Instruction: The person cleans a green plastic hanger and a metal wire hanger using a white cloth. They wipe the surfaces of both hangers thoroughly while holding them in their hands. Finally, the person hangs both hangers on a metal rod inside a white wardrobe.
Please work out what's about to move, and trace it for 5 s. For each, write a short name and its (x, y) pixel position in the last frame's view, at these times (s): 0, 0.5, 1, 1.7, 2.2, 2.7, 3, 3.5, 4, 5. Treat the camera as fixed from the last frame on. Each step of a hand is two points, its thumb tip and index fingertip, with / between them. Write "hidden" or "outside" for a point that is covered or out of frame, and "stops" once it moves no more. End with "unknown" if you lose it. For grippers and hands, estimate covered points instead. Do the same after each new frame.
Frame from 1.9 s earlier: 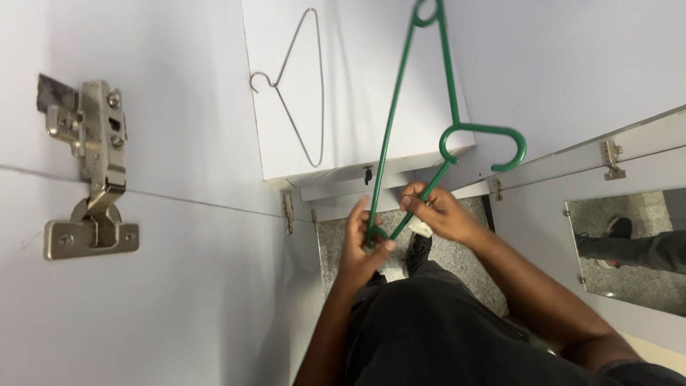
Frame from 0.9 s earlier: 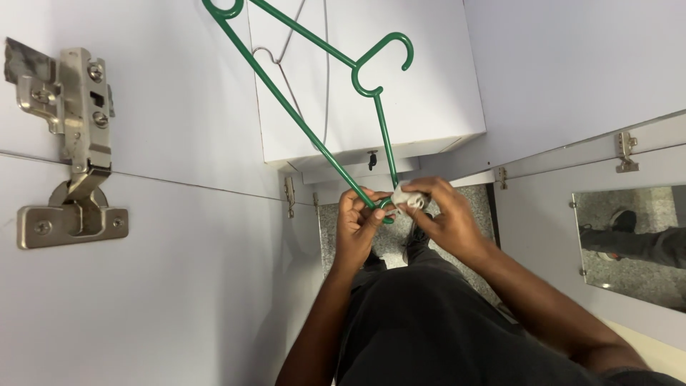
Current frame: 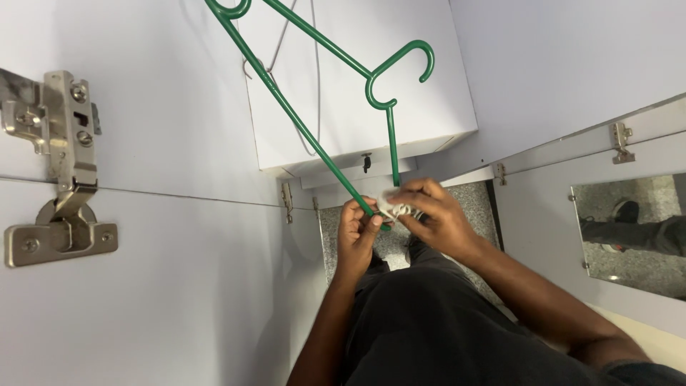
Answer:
green plastic hanger: (339, 109) (334, 111) (352, 101) (372, 106) (386, 110) (383, 124) (395, 128) (411, 129) (444, 129) (464, 140)
white cloth: (394, 208) (389, 200) (407, 176) (432, 180) (453, 143) (437, 159) (422, 193) (419, 225) (440, 184) (469, 146)
left hand: (378, 216)/(373, 201) (370, 217)/(365, 201) (387, 210)/(382, 191) (412, 218)/(402, 200) (414, 218)/(402, 196) (395, 223)/(381, 200) (398, 226)/(404, 200) (403, 235)/(438, 227) (415, 233)/(450, 217) (430, 236)/(456, 225)
right hand: (395, 223)/(386, 206) (398, 215)/(389, 203) (412, 191)/(407, 172) (433, 189)/(431, 170) (452, 146)/(448, 127) (444, 153)/(432, 143) (423, 202)/(413, 188) (427, 224)/(420, 215) (441, 191)/(443, 176) (456, 160)/(461, 144)

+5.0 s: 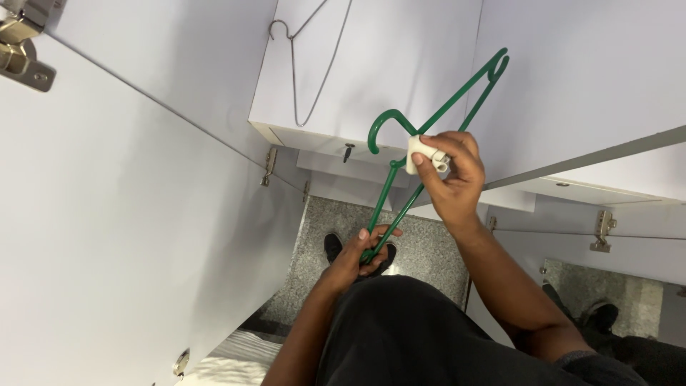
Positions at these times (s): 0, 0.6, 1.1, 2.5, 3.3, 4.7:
green plastic hanger: (431, 155) (414, 153) (385, 148) (360, 176) (331, 166) (309, 162)
white cloth: (424, 155) (422, 154) (412, 170) (411, 205) (398, 192) (397, 191)
left hand: (365, 228)/(399, 234) (362, 230)/(384, 225) (376, 235)/(349, 203) (371, 225)/(366, 212) (353, 208)/(348, 199) (347, 205)/(340, 192)
right hand: (410, 165)/(417, 151) (419, 157)/(423, 140) (419, 161)/(411, 149) (396, 210)/(391, 199) (384, 195)/(382, 188) (398, 181)/(386, 179)

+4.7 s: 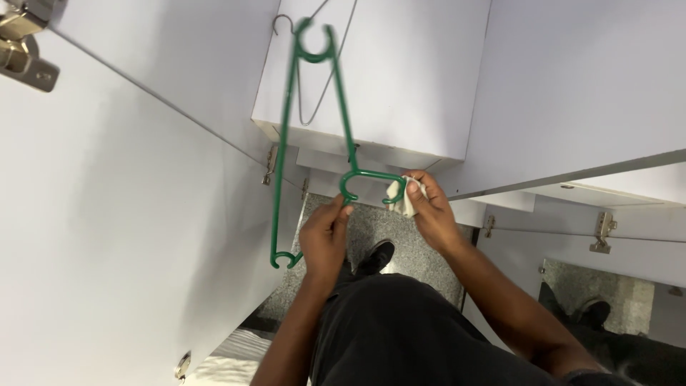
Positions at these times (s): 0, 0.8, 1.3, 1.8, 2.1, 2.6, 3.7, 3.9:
green plastic hanger: (316, 166) (336, 174) (333, 176) (337, 165) (357, 167) (376, 170) (361, 200) (358, 204)
white cloth: (404, 196) (405, 191) (414, 196) (404, 197) (400, 189) (467, 143) (454, 236) (456, 251)
left hand: (354, 210)/(347, 197) (363, 215)/(357, 203) (364, 214)/(358, 200) (359, 209)/(355, 197) (359, 213)/(358, 201) (361, 213)/(365, 201) (328, 169)/(323, 172) (330, 169)/(323, 171)
right hand: (406, 186)/(393, 184) (393, 195)/(391, 181) (419, 192)/(415, 178) (400, 195)/(395, 183) (389, 190)/(394, 175) (448, 137)/(466, 135) (441, 233)/(444, 213) (443, 244)/(444, 226)

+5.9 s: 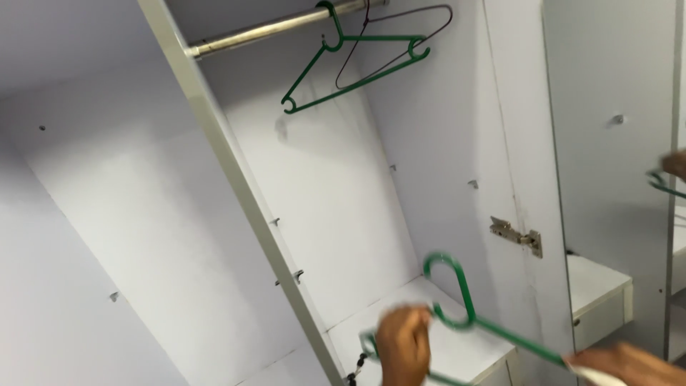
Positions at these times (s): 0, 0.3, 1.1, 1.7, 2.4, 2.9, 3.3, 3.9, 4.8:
green plastic hanger: (461, 348) (417, 215) (329, 79) (312, 70) (307, 75) (314, 79) (309, 72) hidden hidden
white cloth: hidden (510, 235) (351, 66) (325, 56) (318, 67) (333, 65) (364, 110) (427, 366) outside
left hand: (414, 335)/(420, 339) (382, 183)/(386, 180) (336, 85)/(313, 78) (326, 88)/(318, 88) (325, 99)/(320, 96) (336, 106)/(333, 103) (350, 142)/(339, 122) outside outside

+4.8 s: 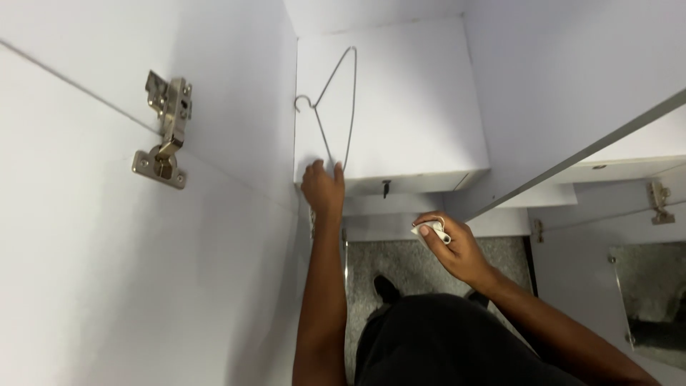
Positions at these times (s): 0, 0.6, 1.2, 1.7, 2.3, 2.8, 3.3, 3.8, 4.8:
metal wire hanger: (338, 109) (340, 136) (348, 145) (349, 124) (348, 126) (356, 128) (364, 132) (359, 135) (353, 147)
white cloth: (433, 229) (435, 220) (400, 206) (390, 237) (393, 233) (399, 217) (399, 211) (398, 208) (405, 217)
left hand: (337, 165)/(320, 162) (347, 206)/(334, 193) (363, 215)/(370, 216) (372, 219)/(377, 210) (372, 227)/(379, 212) (378, 229)/(381, 211) (387, 233)/(386, 215) (387, 236)/(382, 212) (396, 241)/(381, 210)
right hand: (424, 230)/(417, 226) (429, 215)/(423, 213) (401, 205)/(398, 198) (393, 241)/(388, 226) (395, 236)/(390, 222) (400, 224)/(396, 208) (406, 216)/(396, 203) stops

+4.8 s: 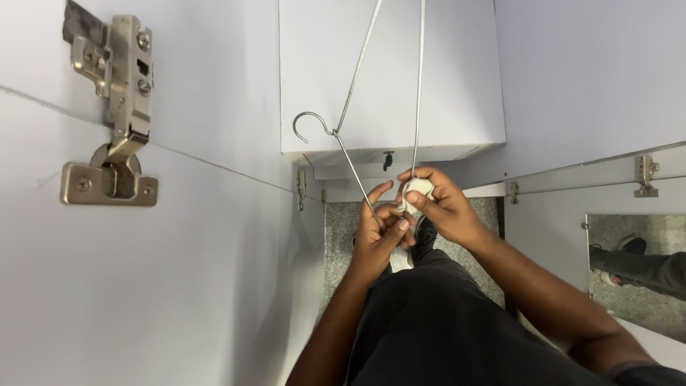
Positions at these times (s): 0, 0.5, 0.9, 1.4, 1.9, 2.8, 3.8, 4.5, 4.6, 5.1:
metal wire hanger: (382, 123) (395, 123) (391, 127) (389, 131) (390, 129) (408, 136) (435, 153) (431, 184) (439, 183) (455, 184)
white cloth: (416, 194) (417, 184) (416, 164) (409, 186) (395, 200) (414, 184) (434, 201) (448, 222) (463, 207) (478, 223)
left hand: (405, 220)/(386, 183) (391, 215)/(382, 185) (389, 216)/(375, 187) (389, 217)/(374, 189) (397, 222)/(377, 191) (397, 226)/(386, 200) (430, 249)/(418, 224) (440, 277)/(417, 249) (443, 280)/(421, 252) (454, 279)/(436, 253)
right hand: (413, 191)/(404, 177) (413, 190)/(416, 172) (408, 188)/(410, 162) (413, 194)/(417, 185) (409, 216)/(413, 197) (428, 187)/(417, 173) (445, 205)/(443, 179) (459, 220)/(447, 215) (474, 207)/(459, 203) (491, 222)/(478, 213)

